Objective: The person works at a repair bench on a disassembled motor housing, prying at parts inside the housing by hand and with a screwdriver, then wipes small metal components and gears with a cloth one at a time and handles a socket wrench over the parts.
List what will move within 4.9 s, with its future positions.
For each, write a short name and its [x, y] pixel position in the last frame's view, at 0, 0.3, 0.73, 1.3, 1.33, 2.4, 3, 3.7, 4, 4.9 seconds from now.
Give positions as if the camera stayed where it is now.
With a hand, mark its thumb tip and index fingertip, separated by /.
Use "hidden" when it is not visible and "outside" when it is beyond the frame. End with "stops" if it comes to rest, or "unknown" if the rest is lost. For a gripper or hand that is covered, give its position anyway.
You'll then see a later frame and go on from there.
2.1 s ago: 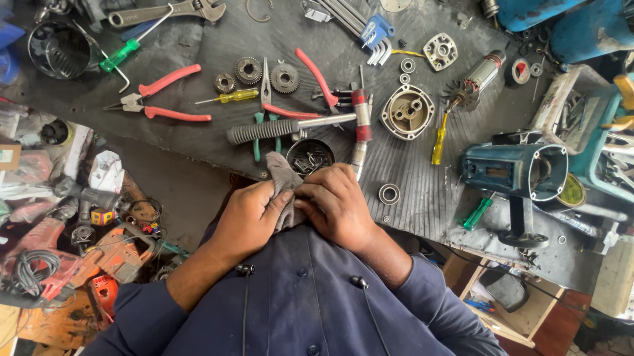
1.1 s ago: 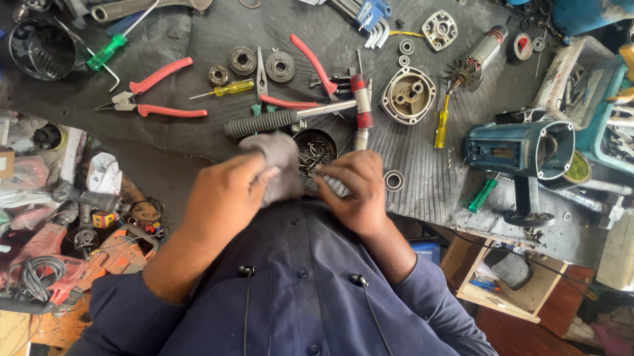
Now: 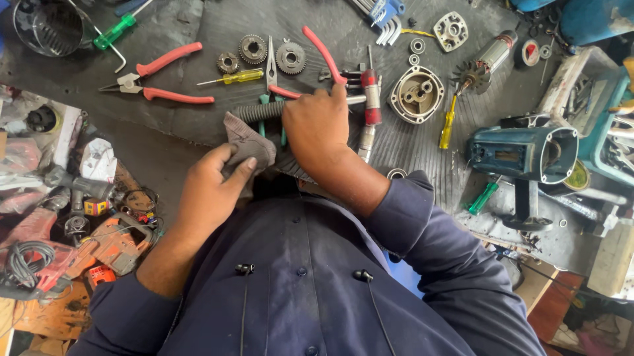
grey cloth rag: [250, 145] [249, 157] [304, 161] [329, 184] [332, 185] [329, 192] [267, 134] [221, 146] [207, 130] [135, 90]
round silver metal spindle part: hidden [298, 120] [329, 169] hidden hidden [364, 187] [346, 168] [329, 138] stops
left hand: [252, 162]/[241, 153] [228, 151]/[237, 142] [305, 198]/[302, 160] [332, 154]/[326, 154] [333, 152]/[329, 153] [338, 196]/[337, 174] [238, 125]/[258, 111] [195, 142]/[214, 139] [200, 143]/[205, 112] [135, 115]/[144, 95]
right hand: [302, 117]/[304, 121] [303, 125]/[315, 127] [342, 170]/[324, 167] [334, 185]/[335, 160] [337, 183]/[340, 159] [376, 198]/[355, 191] [355, 178]/[364, 172] [345, 154]/[349, 152] [315, 122]/[316, 98] [168, 96]/[173, 90]

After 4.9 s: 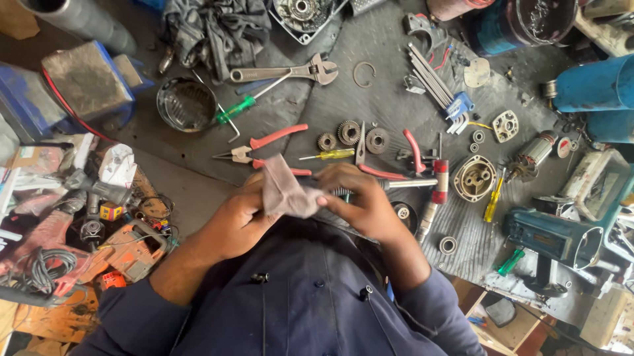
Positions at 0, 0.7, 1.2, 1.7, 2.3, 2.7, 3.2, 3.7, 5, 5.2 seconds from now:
grey cloth rag: [287, 192] [308, 219] [138, 234] [212, 216] [349, 224] [422, 235] [426, 250] [434, 263] [440, 275] [432, 264]
small steel gear: [327, 142] [327, 142] [327, 142] [332, 153] hidden hidden hidden hidden [457, 275] [441, 273]
left hand: [283, 211]/[295, 197] [274, 228]/[267, 205] [141, 211]/[179, 207] [241, 200]/[264, 189] [354, 208]/[366, 206] [407, 231]/[416, 216] [420, 246]/[432, 235] [436, 265]/[442, 248] [459, 295]/[477, 284] [453, 298]/[472, 281]
right hand: [319, 203]/[318, 193] [341, 176]/[347, 164] [323, 159]/[333, 136] [324, 169]/[339, 147] [365, 254]/[372, 214] [460, 248]/[447, 235] [422, 257]/[422, 251] [434, 262]/[434, 259] [449, 271]/[433, 254] [436, 270]/[423, 254]

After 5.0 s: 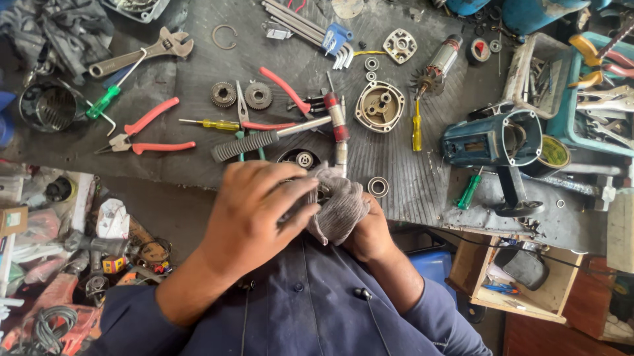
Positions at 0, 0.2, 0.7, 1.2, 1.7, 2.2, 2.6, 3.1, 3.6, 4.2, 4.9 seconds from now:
grey cloth rag: [335, 206] [333, 200] [337, 203] [423, 190] [424, 199] [398, 215] [365, 191] [359, 200] [375, 192] [344, 204] [265, 154]
small steel gear: [323, 190] [316, 195] [312, 231] [264, 170] [299, 180] [299, 169] stops
medium toothed steel gear: [224, 94] [224, 94] [224, 94] [224, 94] [224, 94] [222, 94] [274, 138] [348, 192] [373, 186] [329, 179] [275, 169]
left hand: [304, 201]/[303, 176] [311, 211]/[314, 180] [308, 237]/[308, 237] [274, 178]/[269, 169] [293, 204]/[295, 186] [228, 110]/[214, 66] [275, 153]/[269, 104] [345, 214]/[354, 168] [362, 194]/[395, 171] [310, 231]/[327, 201] [240, 151]/[260, 138]
right hand: [342, 197]/[323, 186] [337, 205]/[322, 192] [360, 191]/[334, 179] [413, 178]/[397, 165] [457, 193]/[442, 175] [407, 218]/[385, 196] [351, 202]/[348, 185] [348, 203]/[347, 175] [367, 211]/[377, 184] [354, 207]/[360, 181] [275, 188]/[278, 157]

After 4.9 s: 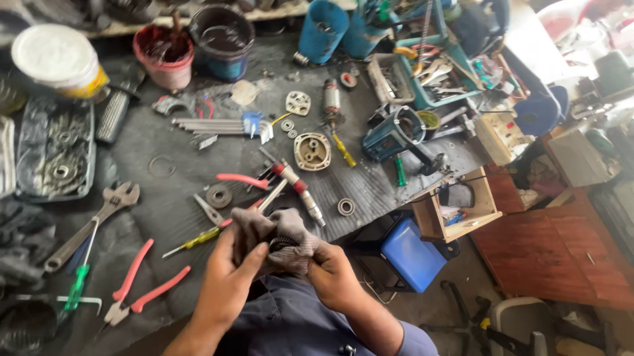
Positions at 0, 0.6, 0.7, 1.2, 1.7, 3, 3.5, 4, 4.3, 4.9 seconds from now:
grey cloth rag: [277, 237] [268, 248] [265, 264] [276, 274] [258, 270] [108, 288] [140, 319] [118, 325] [183, 291] [224, 291]
medium toothed steel gear: [280, 243] hidden hidden hidden hidden [285, 229] [287, 225] [289, 222] stops
large flat steel gear: [219, 196] [219, 196] [219, 196] [219, 196] [219, 196] [219, 196] [216, 200] [212, 205] [235, 287] [249, 285]
left hand: [262, 247]/[266, 228] [248, 283]/[255, 263] [253, 275]/[258, 260] [260, 275]/[246, 274] [253, 273]/[256, 239] [92, 277]/[126, 264] [145, 309]/[153, 292] [150, 286]/[143, 273] [216, 271]/[202, 259] [227, 275]/[215, 261]
right hand: [299, 255]/[286, 233] [281, 264]/[279, 250] [274, 275]/[271, 255] [283, 273]/[275, 267] [282, 266]/[283, 245] [288, 233]/[280, 213] [214, 213]/[193, 193] [209, 229]/[197, 193] [222, 297]/[201, 269] [276, 264]/[265, 266]

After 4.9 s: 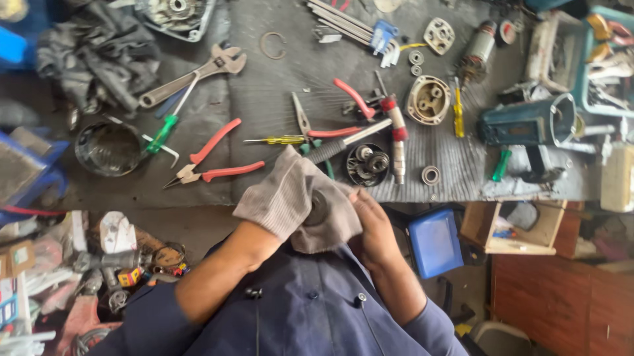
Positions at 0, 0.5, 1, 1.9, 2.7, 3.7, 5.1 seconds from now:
grey cloth rag: [295, 203] [283, 204] [301, 221] [290, 177] [273, 131] stops
large flat steel gear: [315, 207] [311, 203] [323, 208] [346, 218] [365, 170] hidden [381, 171]
thin metal snap ring: [272, 45] [272, 45] [272, 45] [272, 45] [276, 44] [345, 167] hidden
left hand: [310, 191]/[301, 170] [300, 207]/[298, 195] [320, 229]/[331, 207] [314, 182]/[318, 172] [291, 51]/[286, 52] [348, 163]/[349, 164] [388, 181]/[372, 182]
right hand: [351, 201]/[337, 197] [321, 216]/[317, 196] [342, 221]/[333, 221] [342, 213]/[334, 193] [356, 191]/[360, 179] [380, 173]/[394, 164] [432, 189]/[445, 161]

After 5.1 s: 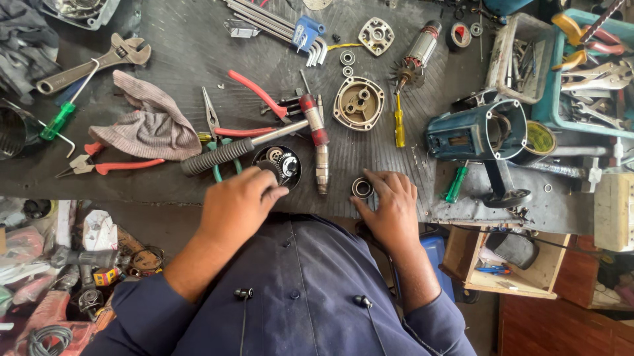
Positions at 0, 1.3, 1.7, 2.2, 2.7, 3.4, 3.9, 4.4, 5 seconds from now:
grey cloth rag: [149, 124] [297, 213] [296, 216] [289, 209] [289, 200] [240, 194] [197, 124] stops
large ball bearing: [363, 187] hidden [319, 215] hidden hidden [327, 258] [330, 225] [314, 194] [278, 186]
left hand: [280, 185]/[262, 185] [277, 228]/[273, 200] [292, 230]/[302, 207] [296, 232]/[299, 208] [297, 222]/[302, 200] [258, 197]/[252, 177] [209, 162]/[216, 150] [308, 222]/[307, 201] [277, 198]/[266, 183]
right hand: [353, 202]/[367, 170] [303, 228]/[294, 211] [317, 228]/[314, 221] [317, 225]/[309, 221] [319, 225]/[309, 220] [315, 234]/[321, 251] [345, 172]/[316, 191] [369, 161]/[314, 157] [323, 183]/[334, 167]

